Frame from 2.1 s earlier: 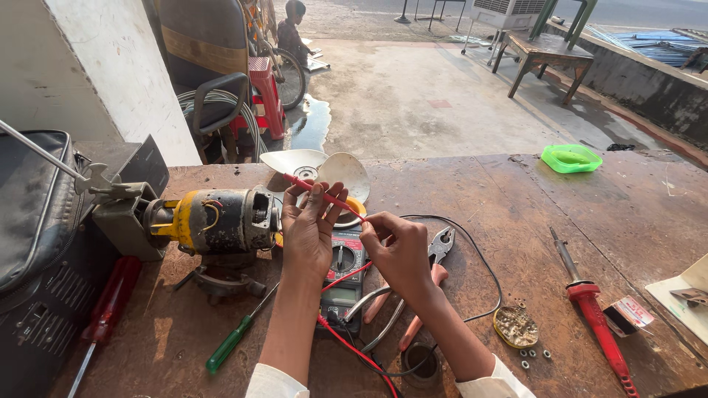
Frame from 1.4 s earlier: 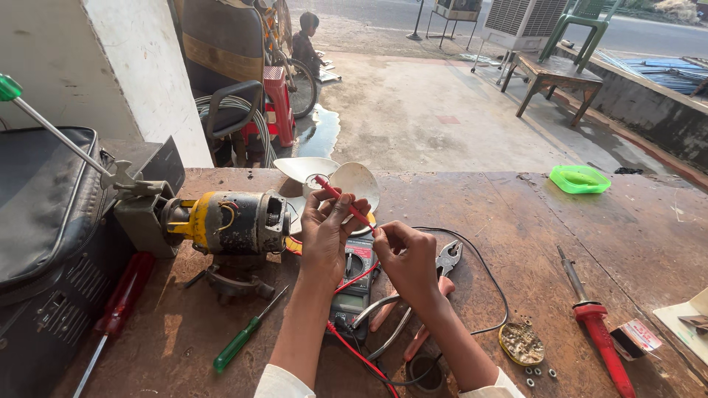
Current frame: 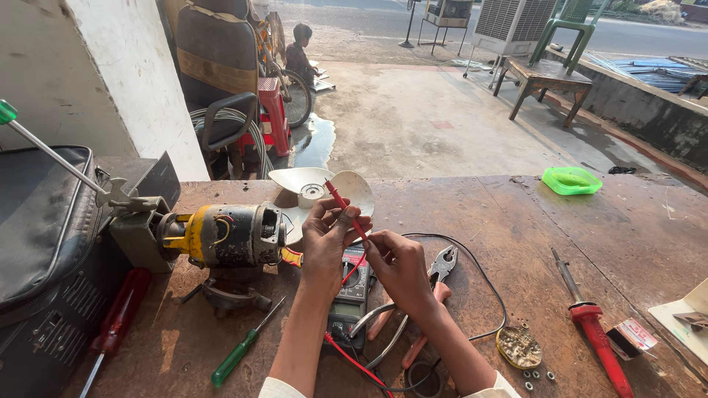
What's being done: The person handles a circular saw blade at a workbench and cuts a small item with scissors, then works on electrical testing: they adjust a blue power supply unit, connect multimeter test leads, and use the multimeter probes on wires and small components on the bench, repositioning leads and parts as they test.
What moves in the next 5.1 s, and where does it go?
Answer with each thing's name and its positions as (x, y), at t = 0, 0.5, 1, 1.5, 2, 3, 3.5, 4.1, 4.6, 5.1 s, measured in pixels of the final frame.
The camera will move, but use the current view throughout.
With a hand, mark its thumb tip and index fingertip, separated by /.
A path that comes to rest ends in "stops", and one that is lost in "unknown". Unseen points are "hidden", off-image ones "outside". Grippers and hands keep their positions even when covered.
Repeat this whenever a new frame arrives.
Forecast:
red multimeter test probe: (344, 208) (345, 208) (346, 208) (348, 208) (364, 210) (380, 215) (387, 218) (419, 221) (450, 253) (453, 253)
left hand: (354, 208)/(348, 202) (355, 209)/(349, 204) (356, 210)/(351, 204) (360, 212)/(355, 206) (373, 217)/(366, 212) (383, 224)/(378, 218) (377, 227)/(372, 220) (390, 232)/(387, 216) (409, 273)/(406, 265) (412, 275)/(402, 272)
right hand: (366, 244)/(366, 241) (362, 251)/(360, 248) (358, 255)/(360, 255) (356, 255)/(359, 255) (355, 260)/(355, 253) (367, 251)/(363, 234) (404, 214)/(396, 209) (451, 205)/(442, 207) (478, 237)/(473, 244) (477, 235)/(473, 249)

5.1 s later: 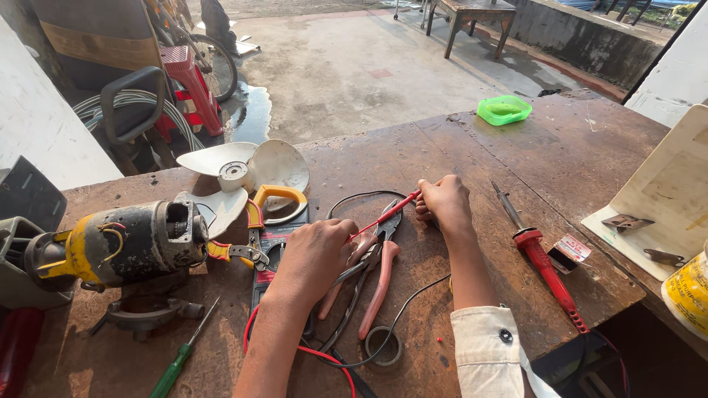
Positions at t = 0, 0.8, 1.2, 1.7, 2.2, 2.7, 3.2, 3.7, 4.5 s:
red-handled soldering iron: (533, 250) (533, 250) (533, 250) (533, 250) (533, 250) (533, 250) (547, 231) (572, 216) (511, 178)
black power cord with plug: (583, 356) (583, 356) (583, 356) (583, 356) (583, 356) (570, 360) outside outside outside
left hand: (358, 239)/(349, 238) (359, 238)/(348, 238) (345, 234)/(339, 237) (366, 227)/(362, 220) (511, 276)/(489, 284) (541, 382)/(518, 370) (620, 320)/(642, 336) outside outside
right hand: (422, 182)/(420, 197) (396, 169)/(398, 190) (324, 190)/(342, 205) (374, 202)/(394, 214) (560, 282)/(562, 280) (535, 330)/(531, 343) (673, 349)/(629, 391) outside outside

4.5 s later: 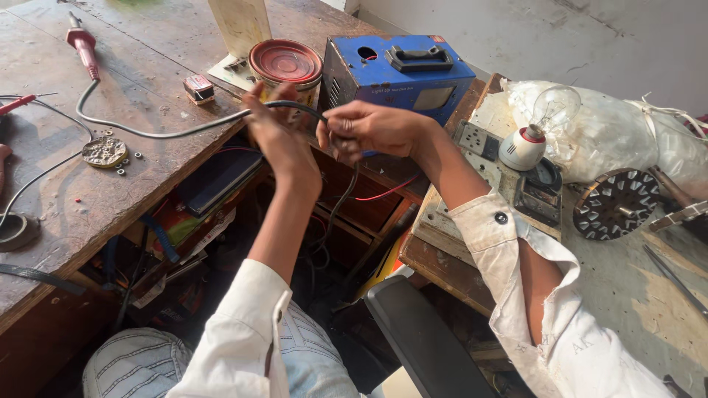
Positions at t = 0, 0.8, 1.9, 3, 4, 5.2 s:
black power cord with plug: (310, 111) (303, 19) (296, 39) outside (441, 29) (409, 185)
left hand: (255, 110)/(281, 99) (254, 25)/(275, 11) (283, 14)/(279, 17) (205, 17)/outside (469, 33)/(465, 25) (455, 172)/(484, 158)
right hand: (327, 119)/(320, 144) (328, 46)/(314, 50) (317, 63)/(316, 84) (353, 90)/(335, 97) (503, 50)/(452, 79) (484, 166)/(482, 161)

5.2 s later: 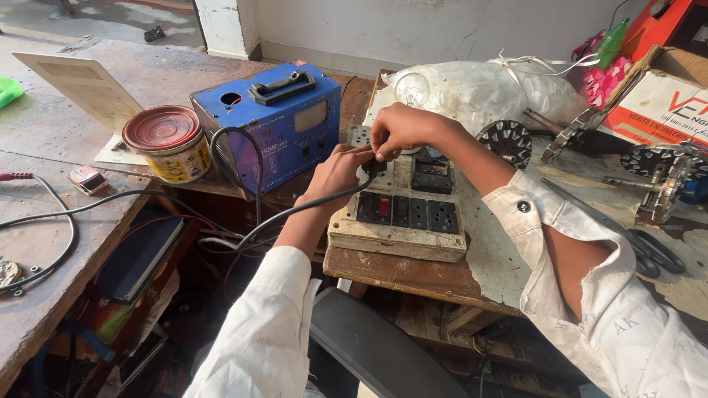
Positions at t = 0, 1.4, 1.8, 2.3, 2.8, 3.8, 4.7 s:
black power cord with plug: (321, 200) (316, 229) (319, 222) (320, 218) (273, 231) (135, 198) (135, 198)
left hand: (356, 175)/(376, 153) (329, 201)/(326, 195) (330, 195)/(335, 201) (332, 196)/(333, 199) (261, 221)/(269, 231) outside outside
right hand: (379, 160)/(377, 157) (340, 145)/(333, 125) (406, 211)/(368, 145) (395, 203)/(362, 147) (261, 134)/(248, 120) outside outside

